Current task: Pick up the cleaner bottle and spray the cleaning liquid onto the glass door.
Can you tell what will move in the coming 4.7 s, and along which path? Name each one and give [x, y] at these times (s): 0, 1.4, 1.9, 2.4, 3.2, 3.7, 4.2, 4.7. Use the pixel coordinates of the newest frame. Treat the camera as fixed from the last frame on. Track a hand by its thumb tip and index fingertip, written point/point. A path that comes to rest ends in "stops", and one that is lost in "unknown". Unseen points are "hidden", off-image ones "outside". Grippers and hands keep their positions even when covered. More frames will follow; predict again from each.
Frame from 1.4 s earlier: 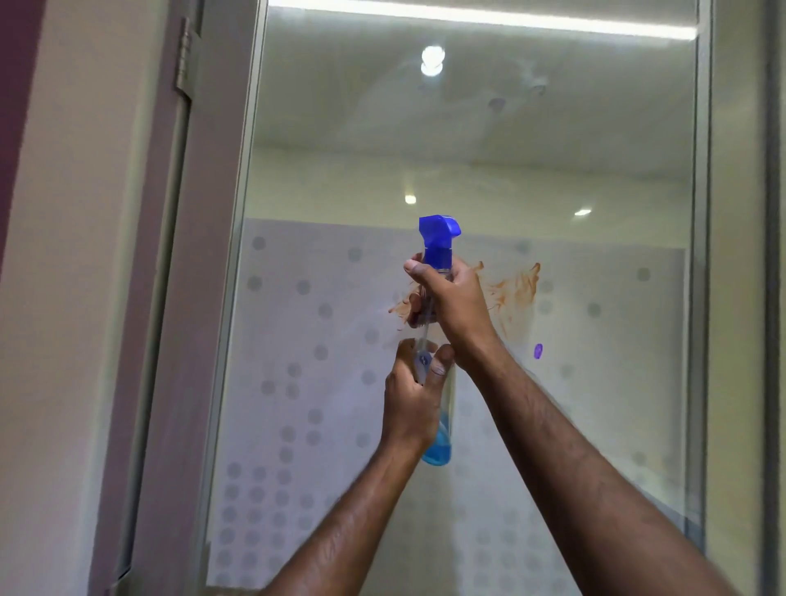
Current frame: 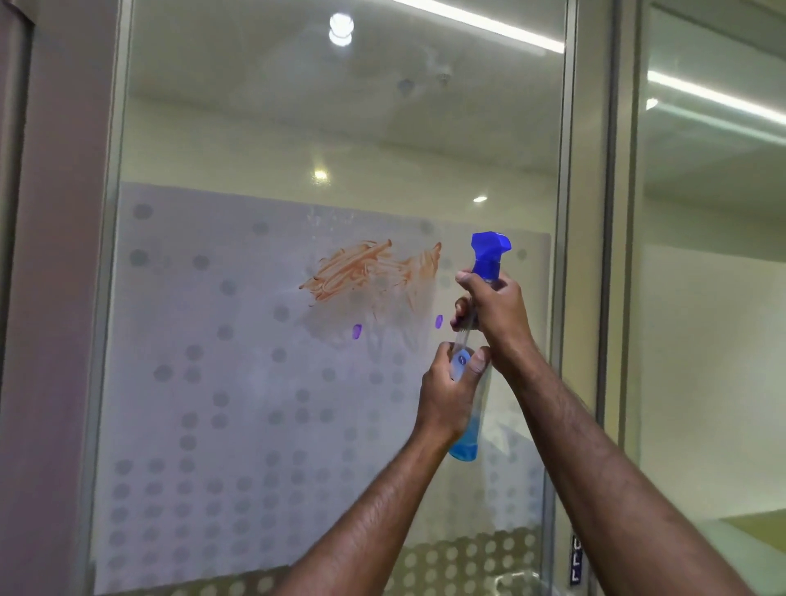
spray cleaner bottle with blue nozzle: [474, 350] [632, 449] outside outside outside outside outside outside
left hand: [484, 345]/[473, 351] [656, 477]/[623, 435] outside/[784, 473] outside outside outside outside outside
right hand: [461, 275]/[463, 278] [603, 387]/[586, 369] [765, 406]/[744, 391] outside outside outside outside outside

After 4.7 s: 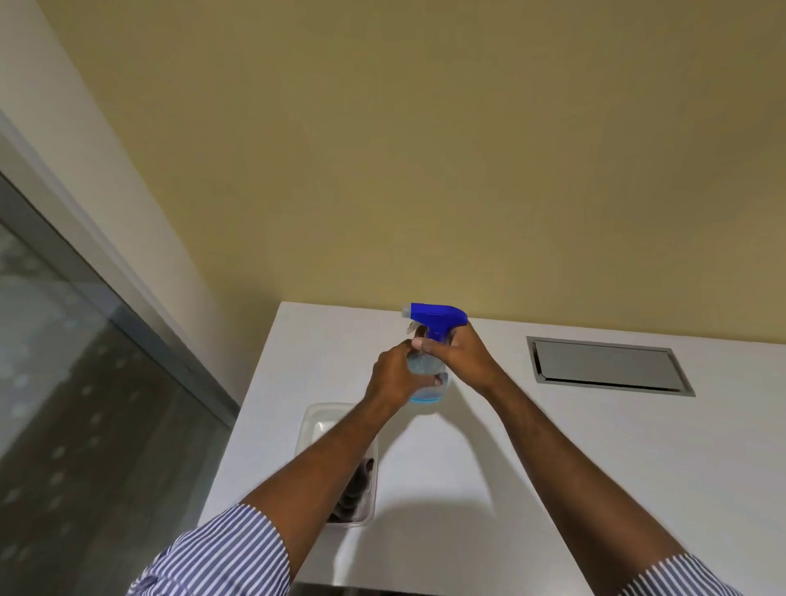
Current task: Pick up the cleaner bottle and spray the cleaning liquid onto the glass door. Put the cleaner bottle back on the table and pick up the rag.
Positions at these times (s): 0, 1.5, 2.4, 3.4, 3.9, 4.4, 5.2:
spray cleaner bottle with blue nozzle: [430, 359] [422, 396] stops
folded gray rag: [354, 490] [354, 490] [354, 490] [334, 488] [335, 490] [335, 486] [337, 484]
left hand: [447, 377]/[424, 353] [434, 412]/[420, 391] [323, 456]/[322, 422] [314, 465]/[303, 450] [309, 485]/[301, 479] [316, 459]/[309, 426] [307, 471]/[291, 461]
right hand: [421, 344]/[421, 333] [414, 395]/[415, 373] [410, 477]/[431, 443] [346, 469]/[364, 456] [356, 478]/[366, 461] [356, 471]/[367, 461] [358, 466]/[362, 465]

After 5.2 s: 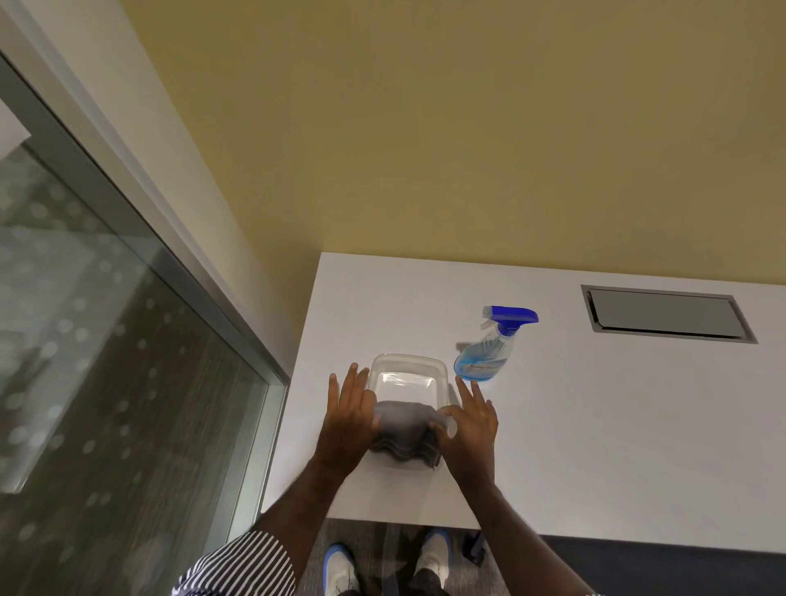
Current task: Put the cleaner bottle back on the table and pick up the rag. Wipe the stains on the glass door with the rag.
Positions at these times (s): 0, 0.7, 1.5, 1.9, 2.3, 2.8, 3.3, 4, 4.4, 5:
folded gray rag: [408, 431] [402, 434] [311, 479] outside hidden hidden hidden hidden hidden hidden
left hand: [376, 420]/[359, 410] [368, 413]/[366, 400] [259, 507]/[241, 481] outside unknown
right hand: [431, 414]/[434, 414] [435, 427]/[439, 418] [371, 436]/[360, 414] outside unknown

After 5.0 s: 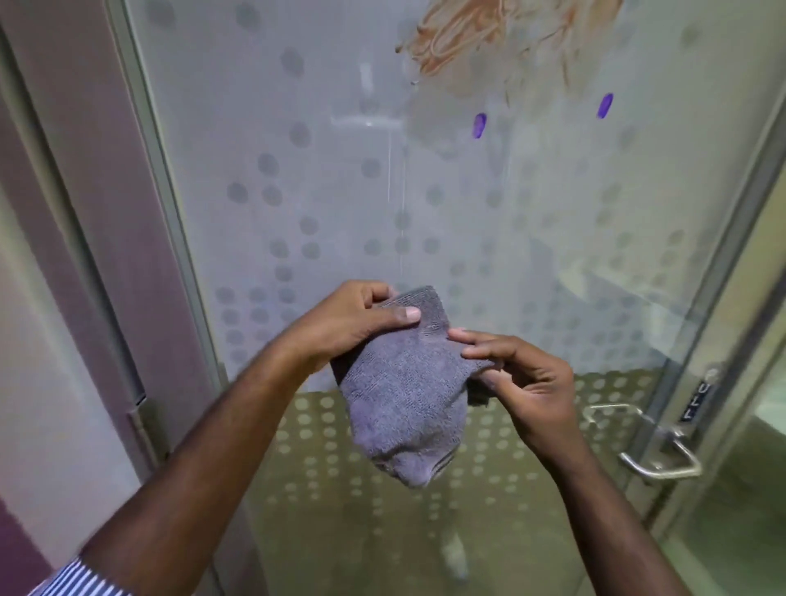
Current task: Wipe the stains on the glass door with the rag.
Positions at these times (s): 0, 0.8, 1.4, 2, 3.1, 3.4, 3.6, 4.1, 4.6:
folded gray rag: [408, 387] [519, 392] [545, 294] [535, 290] [466, 320] [413, 248] [410, 241] [444, 225] [442, 218]
left hand: [419, 318]/[413, 319] [497, 371]/[497, 384] [318, 275]/[291, 227] [303, 272]/[294, 225] [297, 272]/[290, 225] [298, 272]/[291, 222] [295, 219]/[278, 157] [290, 128]/[237, 48] [282, 129]/[234, 48]
right hand: [476, 372]/[468, 356] [576, 357]/[521, 353] [495, 330]/[531, 284] [474, 308]/[510, 267] [423, 346]/[417, 307] [374, 288]/[363, 237] [368, 281]/[358, 224] [407, 245]/[404, 191] [409, 239]/[406, 185]

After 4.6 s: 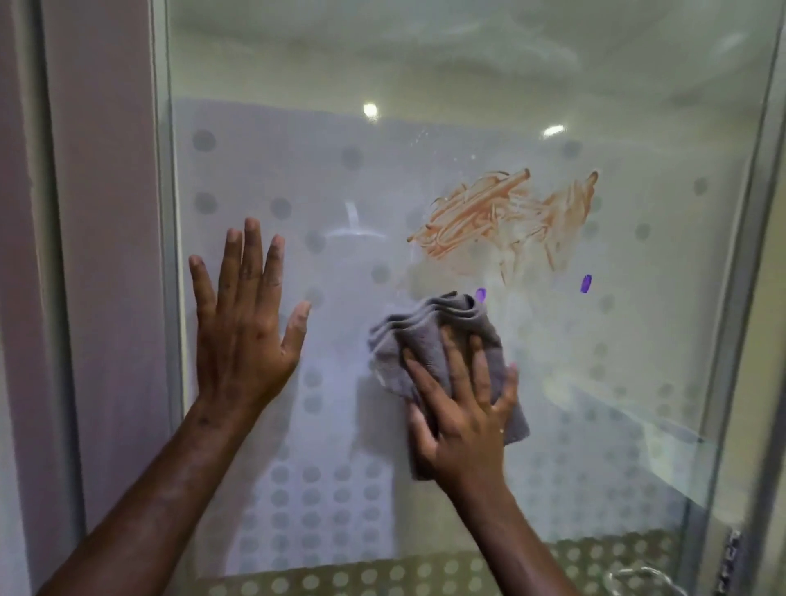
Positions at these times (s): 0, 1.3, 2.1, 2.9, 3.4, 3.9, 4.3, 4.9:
folded gray rag: [448, 379] [597, 324] [457, 335] [587, 212] [436, 300] [552, 202] [476, 290] [437, 278]
right hand: [414, 395]/[414, 347] [587, 330]/[614, 286] [409, 352]/[411, 305] [574, 188]/[577, 157] [408, 314]/[394, 287] [523, 186]/[536, 143] [434, 313]/[430, 266] [383, 293]/[380, 238]

